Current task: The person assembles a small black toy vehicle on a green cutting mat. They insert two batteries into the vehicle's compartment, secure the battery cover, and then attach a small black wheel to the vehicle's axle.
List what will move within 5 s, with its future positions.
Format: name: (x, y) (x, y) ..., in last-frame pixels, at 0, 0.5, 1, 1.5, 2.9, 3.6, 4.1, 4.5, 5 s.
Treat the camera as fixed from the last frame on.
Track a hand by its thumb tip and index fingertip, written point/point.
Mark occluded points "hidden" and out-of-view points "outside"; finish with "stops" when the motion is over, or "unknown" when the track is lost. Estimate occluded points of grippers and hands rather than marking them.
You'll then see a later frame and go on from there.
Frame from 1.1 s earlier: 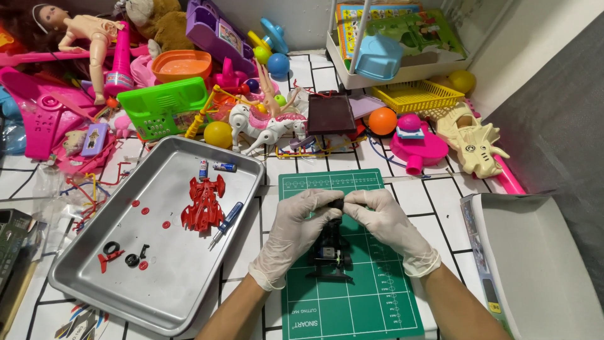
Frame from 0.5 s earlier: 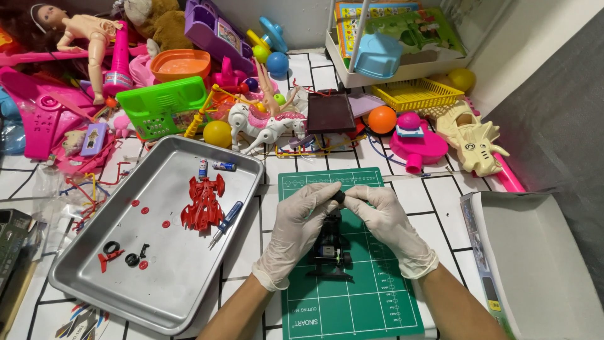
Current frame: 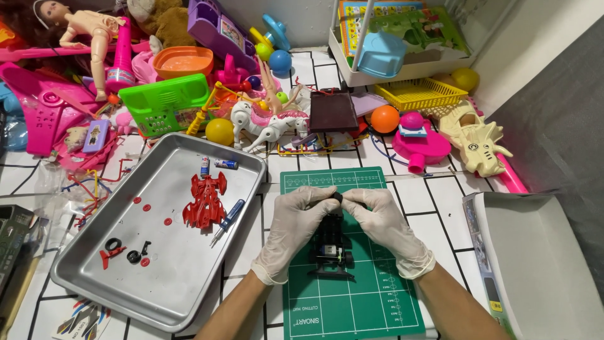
right hand: (341, 199)/(333, 210) (341, 206)/(332, 213) (340, 197)/(334, 197) (343, 200)/(336, 213) (344, 200)/(335, 205) (346, 197)/(338, 201) (344, 204)/(339, 217) (348, 198)/(341, 202) (340, 202)/(334, 214)

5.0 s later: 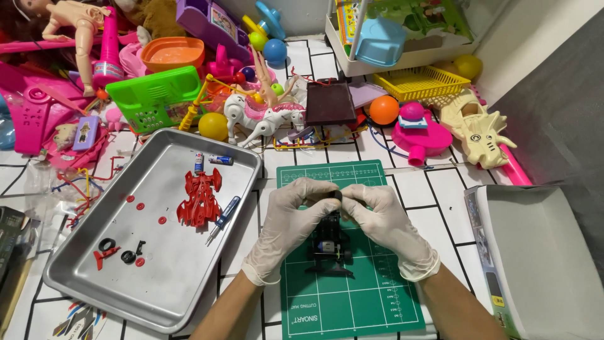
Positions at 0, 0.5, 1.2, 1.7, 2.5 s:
left hand: (341, 201)/(337, 183) (338, 199)/(337, 187) (333, 193)/(337, 183) (337, 202)/(335, 187) (332, 191)/(332, 182)
right hand: (338, 198)/(332, 210) (342, 198)/(335, 209) (341, 196)/(333, 197) (339, 201)/(331, 207) (336, 198)/(329, 206)

